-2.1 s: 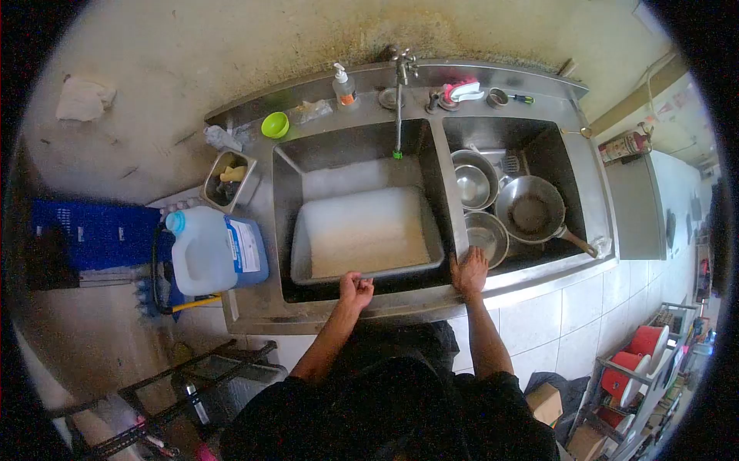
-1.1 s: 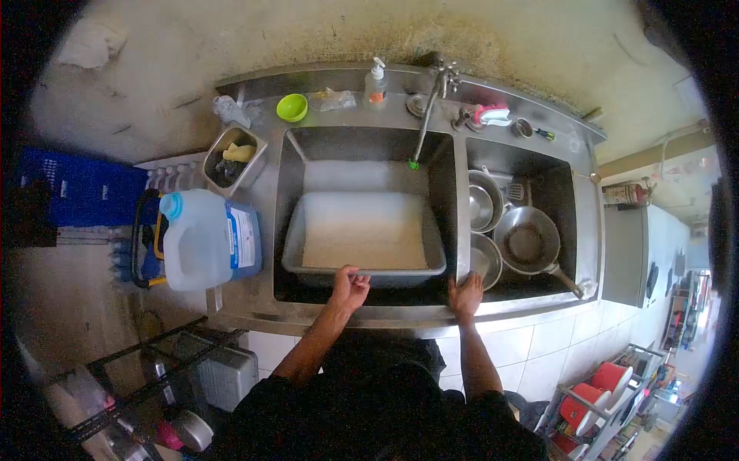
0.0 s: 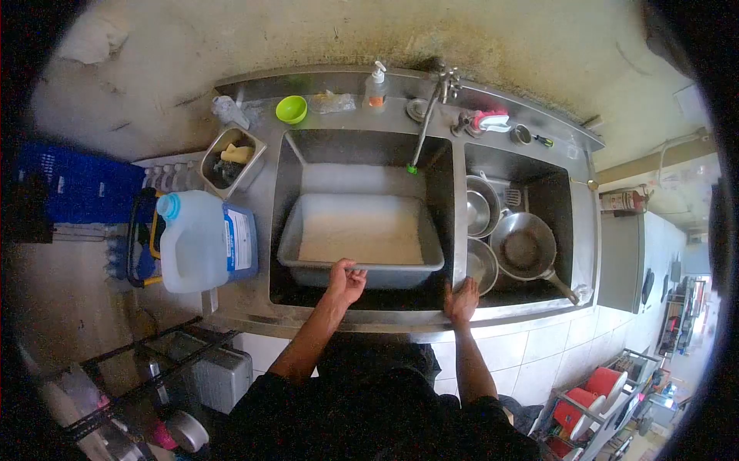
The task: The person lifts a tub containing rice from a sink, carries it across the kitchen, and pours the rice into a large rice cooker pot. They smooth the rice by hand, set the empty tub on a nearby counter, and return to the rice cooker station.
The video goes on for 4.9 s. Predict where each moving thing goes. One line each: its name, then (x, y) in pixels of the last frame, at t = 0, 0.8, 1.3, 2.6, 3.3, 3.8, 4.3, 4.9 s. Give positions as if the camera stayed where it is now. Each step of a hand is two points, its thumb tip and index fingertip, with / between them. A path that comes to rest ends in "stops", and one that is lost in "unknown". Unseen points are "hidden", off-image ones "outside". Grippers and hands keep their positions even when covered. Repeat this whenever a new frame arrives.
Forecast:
left hand: (351, 261)/(353, 264) (349, 257)/(353, 260) (347, 258)/(349, 262) (325, 277)/(340, 269) (324, 279)/(345, 278) stops
right hand: (450, 283)/(466, 281) (442, 275)/(468, 261) (370, 267)/(383, 257) (369, 267)/(367, 260) (373, 260)/(367, 251) (375, 260)/(369, 250) (374, 258)/(369, 246) (375, 255)/(369, 244)

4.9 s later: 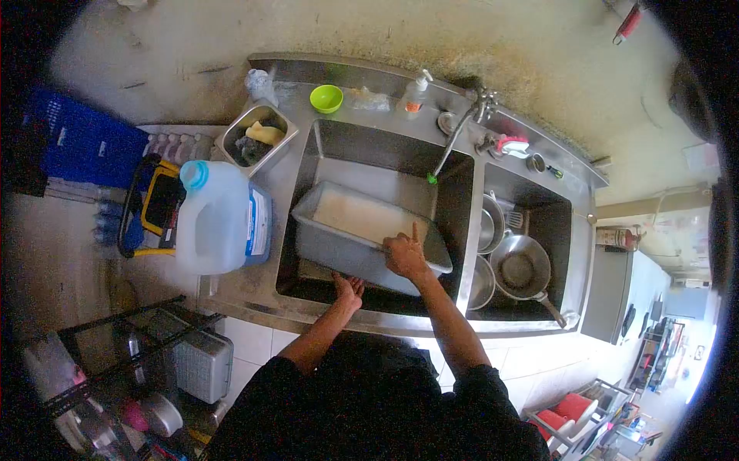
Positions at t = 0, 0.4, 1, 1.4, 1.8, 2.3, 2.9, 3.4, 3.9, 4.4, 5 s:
right hand: (393, 257)/(388, 246) (394, 252)/(389, 244) (394, 253)/(390, 242) (395, 251)/(391, 241) (396, 250)/(391, 241) (395, 247)/(390, 239) stops

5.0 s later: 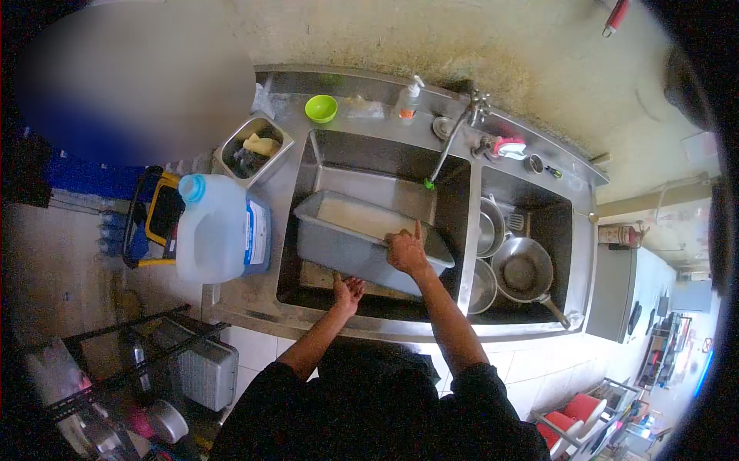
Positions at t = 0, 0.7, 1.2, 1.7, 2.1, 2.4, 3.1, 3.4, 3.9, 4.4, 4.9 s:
gray plastic tub of rice: (371, 241) (368, 244) (372, 252) (367, 252) (366, 257) (366, 256) (424, 275) (444, 333) (456, 361) (468, 378) (546, 392)
left hand: (334, 272)/(353, 279) (334, 270)/(327, 267) (329, 256)/(316, 239) (306, 259)/(291, 252) (305, 271)/(289, 262) (308, 265)/(294, 262) (315, 280)/(309, 286) (359, 304)/(345, 308) (399, 297)/(380, 290) (459, 288)/(441, 271) (570, 345)/(566, 330)
right hand: (394, 249)/(389, 241) (384, 270)/(380, 261) (385, 298)/(381, 291) (403, 269)/(406, 249) (416, 238)/(425, 229) (425, 228)/(428, 226) (535, 232)/(540, 241) (546, 307)/(542, 314) (542, 367)/(528, 367) (540, 395)/(522, 392) (570, 401)/(557, 400)

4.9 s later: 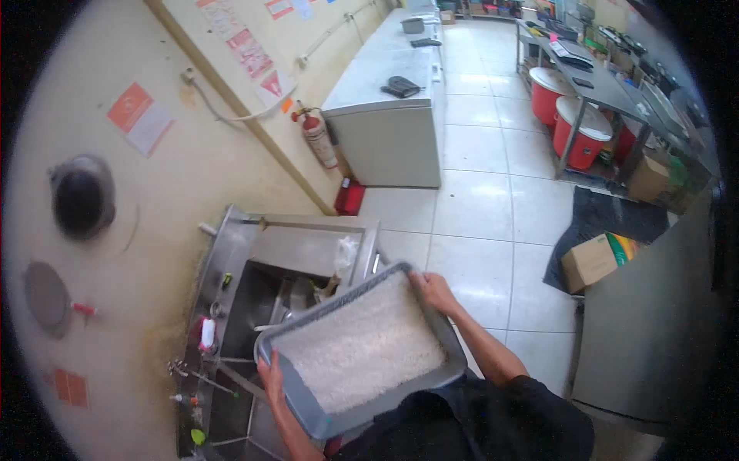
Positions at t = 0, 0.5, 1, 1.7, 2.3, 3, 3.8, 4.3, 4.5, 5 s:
gray plastic tub of rice: (361, 348) (402, 245) (419, 216) (471, 85) (470, 54) (468, 20) (465, 9) (473, 3) (476, 4) outside
left hand: (274, 349)/(270, 346) (328, 200)/(327, 206) (343, 179)/(339, 187) (422, 65)/(419, 70) (425, 47)/(416, 52) (443, 13)/(440, 17) (445, 3)/(440, 6) outside/(451, 1) outside/(456, 0) outside
right hand: (413, 273)/(420, 287) (485, 211)/(485, 229) (496, 178)/(497, 198) (514, 70)/(514, 81) (495, 39)/(496, 48) (488, 17)/(491, 22) (484, 6)/(484, 11) (489, 0)/(489, 4) (491, 2)/(492, 6) outside/(503, 3)

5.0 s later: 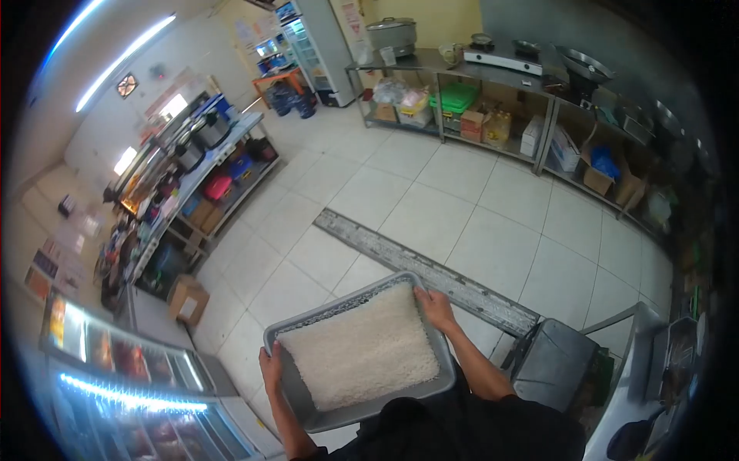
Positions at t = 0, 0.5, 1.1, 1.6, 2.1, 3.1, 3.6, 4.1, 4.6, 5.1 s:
gray plastic tub of rice: (359, 350) (357, 208) (366, 119) (393, 83) (403, 65) (415, 71) stops
wire strainer with orange handle: hidden (452, 60) (452, 60) (452, 60) (452, 60) (452, 60) (455, 68) (478, 69) (484, 67) (476, 76)
left hand: (275, 342)/(275, 350) (294, 208)/(292, 216) (332, 107)/(328, 115) (361, 78)/(358, 85) (373, 58)/(373, 64) (383, 59)/(384, 64) stops
right hand: (415, 289)/(422, 304) (399, 162)/(405, 177) (406, 105)/(407, 115) (425, 70)/(427, 78) (429, 55)/(431, 61) (446, 44)/(449, 46) (454, 62)/(458, 65) (480, 64)/(483, 65) (490, 58)/(491, 57) (452, 45)/(454, 46)

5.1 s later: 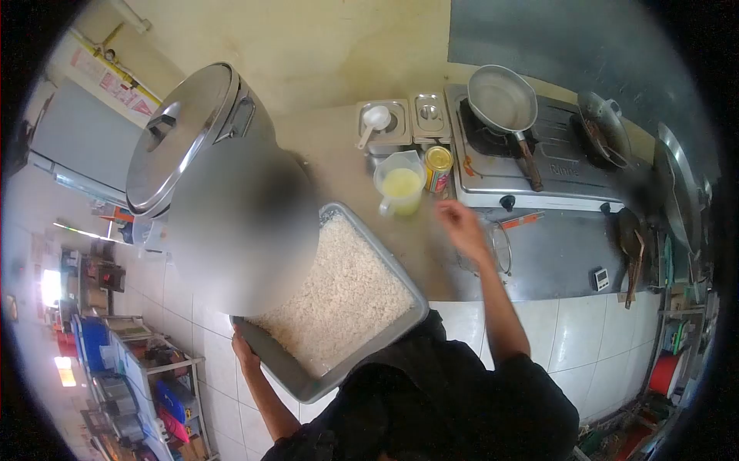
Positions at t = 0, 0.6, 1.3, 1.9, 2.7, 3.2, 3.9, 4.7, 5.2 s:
gray plastic tub of rice: (330, 302) (331, 301) (336, 297) (345, 289) (353, 300) (359, 302) (354, 294) (359, 277) (359, 277)
measuring jug with yellow liquid: (400, 184) (401, 185) (446, 245) (469, 273) (467, 273) (464, 271) (489, 276) (376, 403) (376, 403)
left hand: (234, 324)/(247, 321) (236, 325)/(247, 318) (231, 328)/(245, 324) (239, 343)/(254, 337) (262, 379)/(271, 367) (277, 396)/(299, 385) (295, 405)/(309, 386) (265, 424)/(272, 424) (237, 428)/(243, 427)
right hand: (441, 215)/(441, 207) (388, 221)/(391, 221) (468, 275)/(468, 279) (497, 300)/(497, 296) (497, 299)/(497, 293) (492, 297)/(494, 290) (517, 303)/(519, 293) outside (118, 330)/(112, 324)

